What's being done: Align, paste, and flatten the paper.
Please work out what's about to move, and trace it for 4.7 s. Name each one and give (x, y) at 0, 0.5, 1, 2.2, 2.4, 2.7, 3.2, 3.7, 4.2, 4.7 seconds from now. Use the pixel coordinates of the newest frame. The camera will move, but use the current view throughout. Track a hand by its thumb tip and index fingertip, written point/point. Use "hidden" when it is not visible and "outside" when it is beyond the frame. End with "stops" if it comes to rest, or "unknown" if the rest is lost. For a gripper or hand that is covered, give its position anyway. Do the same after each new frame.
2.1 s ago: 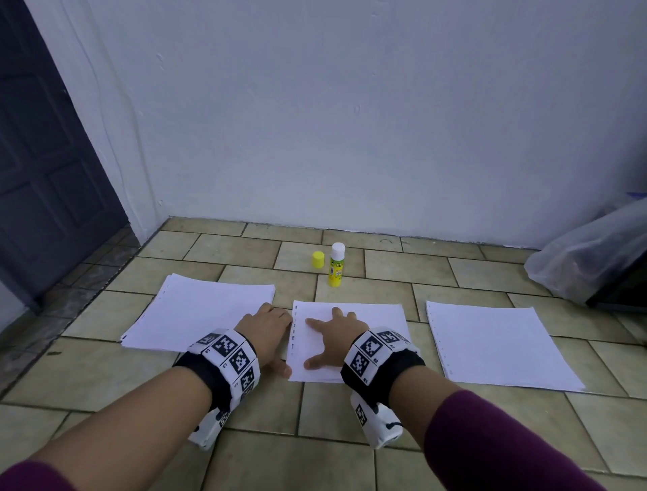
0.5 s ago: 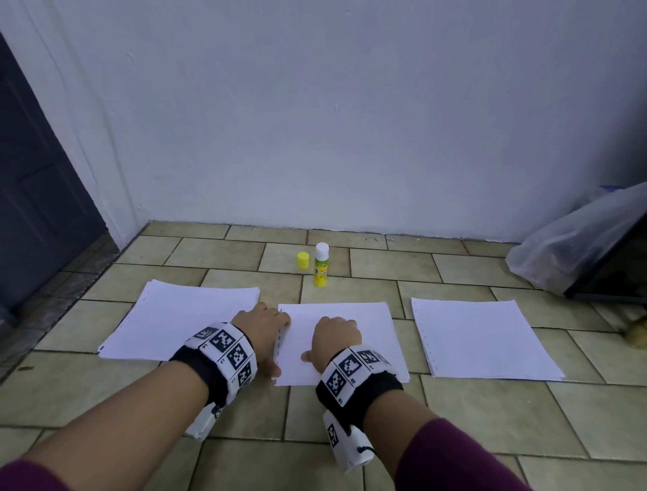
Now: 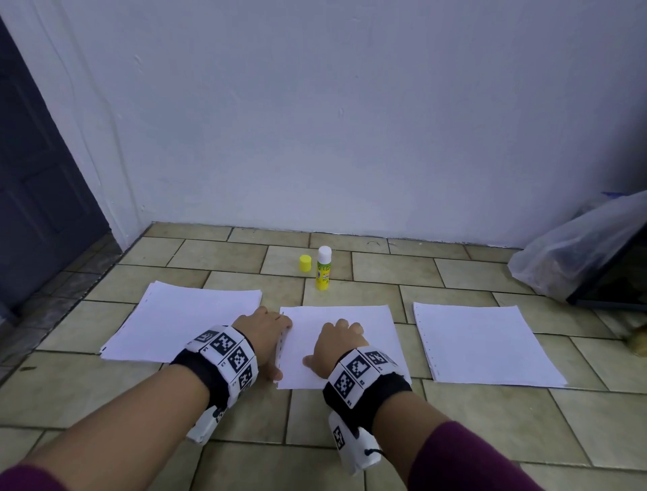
white perforated paper sheet: (342, 345) (341, 346) (342, 345) (334, 372) (329, 370) (333, 368) (334, 368) (339, 358) (333, 357) (335, 363)
left hand: (283, 373)/(290, 318) (283, 373)/(292, 317) (283, 372)/(289, 316) (312, 363)/(314, 335) (306, 363)/(305, 329) (303, 368)/(293, 312) (304, 367)/(294, 317) (301, 375)/(298, 328) (303, 383)/(287, 313) (315, 368)/(291, 322)
right hand: (309, 353)/(331, 335) (312, 351)/(336, 328) (280, 357)/(293, 312) (335, 346)/(345, 324) (330, 347)/(322, 321) (311, 355)/(302, 313) (336, 339)/(348, 310) (312, 349)/(315, 327) (342, 341)/(335, 312) (351, 349)/(354, 321)

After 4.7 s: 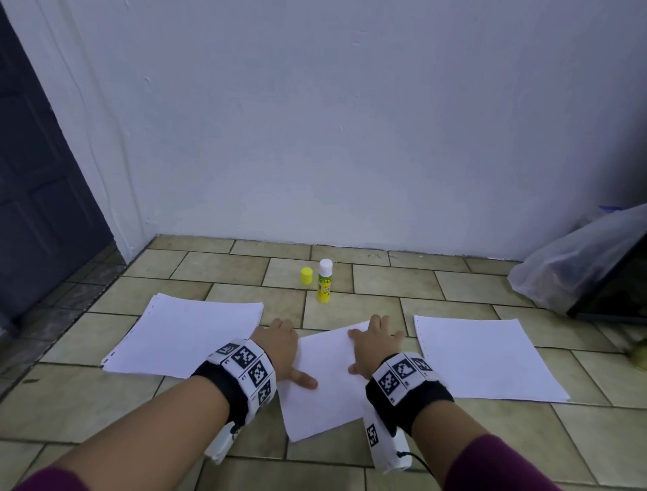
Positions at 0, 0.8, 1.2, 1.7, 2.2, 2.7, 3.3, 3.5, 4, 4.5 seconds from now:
left hand: (316, 381)/(292, 335) (309, 396)/(307, 329) (306, 383)/(302, 340) (297, 383)/(300, 337) (294, 387)/(291, 325) (291, 388)/(290, 325) (293, 388)/(290, 323) stops
right hand: (352, 363)/(355, 334) (339, 354)/(319, 324) (335, 360)/(355, 322) (355, 381)/(360, 329) (363, 385)/(389, 318) (376, 358)/(400, 319) (352, 375)/(377, 327) (363, 378)/(388, 330) (370, 385)/(398, 320) (372, 381)/(370, 363)

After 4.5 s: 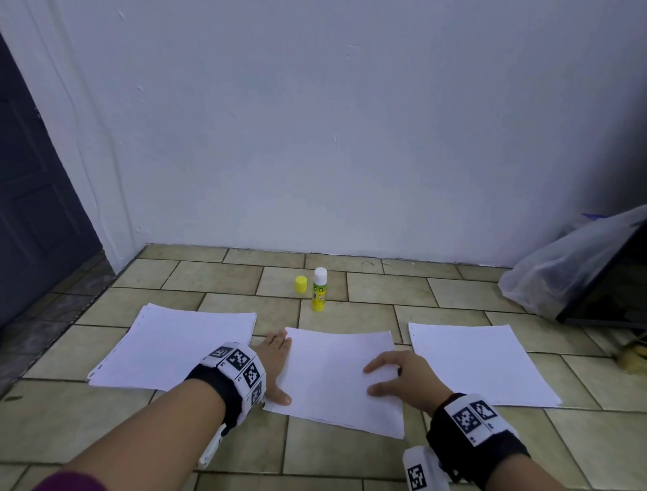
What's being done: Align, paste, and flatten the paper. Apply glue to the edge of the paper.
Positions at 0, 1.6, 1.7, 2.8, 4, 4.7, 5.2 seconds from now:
white perforated paper sheet: (337, 378) (390, 283) (387, 287) (385, 283) (382, 288) stops
white perforated paper sheet: (175, 346) (175, 346) (175, 346) (175, 346) (175, 346) (183, 340) (312, 360)
left hand: (291, 396)/(286, 332) (282, 358)/(296, 334) (294, 350)/(301, 332) (288, 368)/(300, 327) (288, 371)/(284, 336) (231, 339)/(226, 350) (367, 389)/(344, 363)
right hand: (368, 390)/(366, 372) (416, 296)/(413, 286) (413, 307)/(411, 294) (397, 312)/(411, 311) (408, 423)/(419, 340) (406, 428)/(411, 343) (400, 362)/(419, 342)

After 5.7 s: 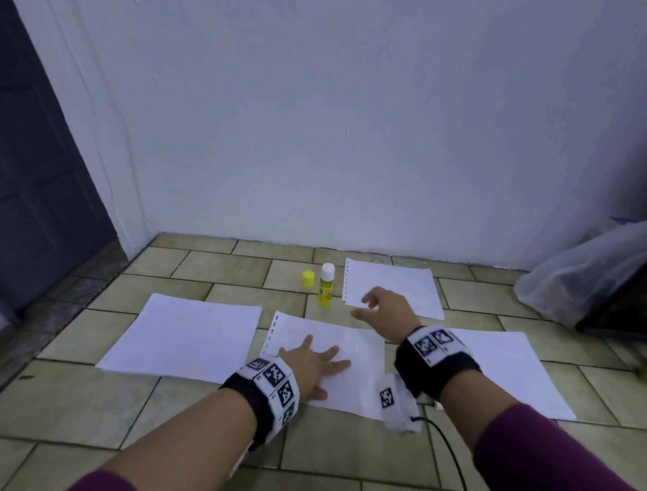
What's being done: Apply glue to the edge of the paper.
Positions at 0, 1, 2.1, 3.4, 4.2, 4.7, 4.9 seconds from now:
white perforated paper sheet: (326, 362) (332, 358) (333, 357) (328, 372) (338, 387) (326, 362) (326, 362)
yellow glue stick: (327, 285) (389, 301) (400, 351) (364, 323) (397, 329) (378, 305) (364, 305)
left hand: (323, 392)/(347, 360) (346, 389)/(353, 352) (339, 364)/(349, 350) (327, 375)/(336, 338) (331, 390)/(335, 352) (329, 381)/(334, 342) (328, 381)/(334, 340)
right hand: (350, 309)/(363, 301) (386, 305)/(391, 288) (396, 355)/(395, 336) (363, 323)/(361, 310) (394, 329)/(400, 320) (376, 307)/(379, 296) (363, 305)/(366, 295)

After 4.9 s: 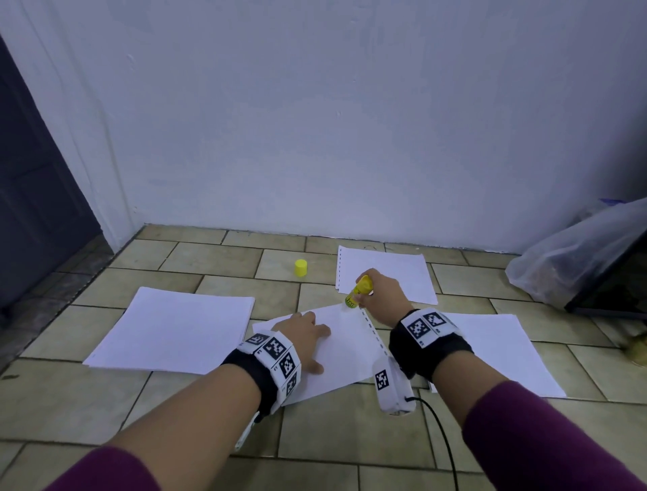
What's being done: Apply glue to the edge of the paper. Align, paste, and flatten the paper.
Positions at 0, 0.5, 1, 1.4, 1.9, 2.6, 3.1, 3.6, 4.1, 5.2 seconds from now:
white perforated paper sheet: (320, 350) (322, 348) (318, 377) (326, 368) (325, 368) (336, 367) (324, 345) (320, 344) (334, 344) (329, 385)
white perforated paper sheet: (491, 352) (491, 352) (491, 352) (491, 352) (491, 352) (491, 352) (491, 352) (491, 352) (491, 352) (355, 343)
yellow glue stick: (358, 293) (380, 331) (395, 306) (364, 299) (337, 304) (397, 319) (344, 274) (315, 272) stops
left hand: (323, 369)/(328, 328) (323, 368)/(329, 329) (329, 380)/(324, 347) (327, 372)/(317, 332) (325, 373)/(315, 332) (307, 355)/(317, 333) (302, 359)/(303, 321) (299, 358)/(306, 315) (300, 357)/(304, 317) (318, 384)/(315, 327)
right hand: (356, 293)/(359, 282) (377, 334)/(373, 318) (391, 303)/(398, 298) (360, 299)/(364, 289) (335, 305)/(334, 292) (397, 317)/(406, 313) (331, 289)/(338, 276) (311, 285)/(316, 270) (390, 308)/(405, 285) (312, 356)/(322, 344)

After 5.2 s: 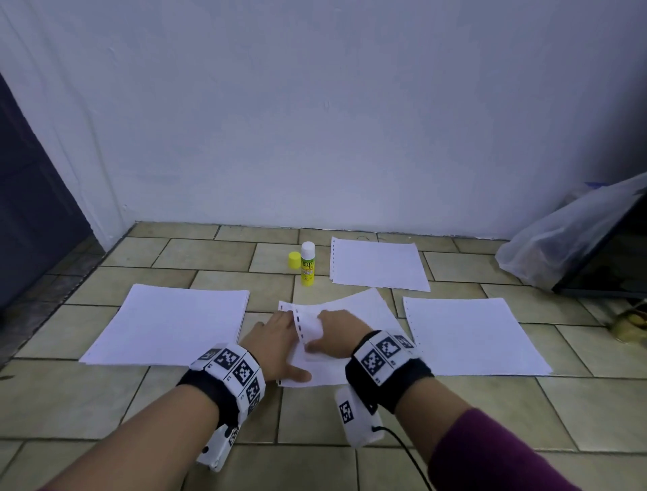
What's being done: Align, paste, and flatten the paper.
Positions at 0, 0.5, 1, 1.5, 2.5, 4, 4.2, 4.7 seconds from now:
white perforated paper sheet: (326, 373) (312, 372) hidden hidden hidden hidden hidden hidden
white perforated paper sheet: (349, 329) (346, 334) (341, 341) (340, 343) (337, 343) (335, 342) (333, 342) (335, 347)
left hand: (315, 372)/(311, 317) (290, 360)/(288, 320) (286, 369)/(287, 325) (287, 370)/(283, 328) (279, 359)/(276, 331) (282, 377)/(283, 313) (282, 378)/(282, 311) (283, 377)/(280, 322)
right hand: (308, 345)/(318, 333) (298, 348)/(310, 317) (287, 355)/(312, 334) (285, 355)/(311, 334) (290, 364)/(310, 334) (307, 333)/(319, 307) (354, 326)/(367, 313) (368, 333)/(377, 316)

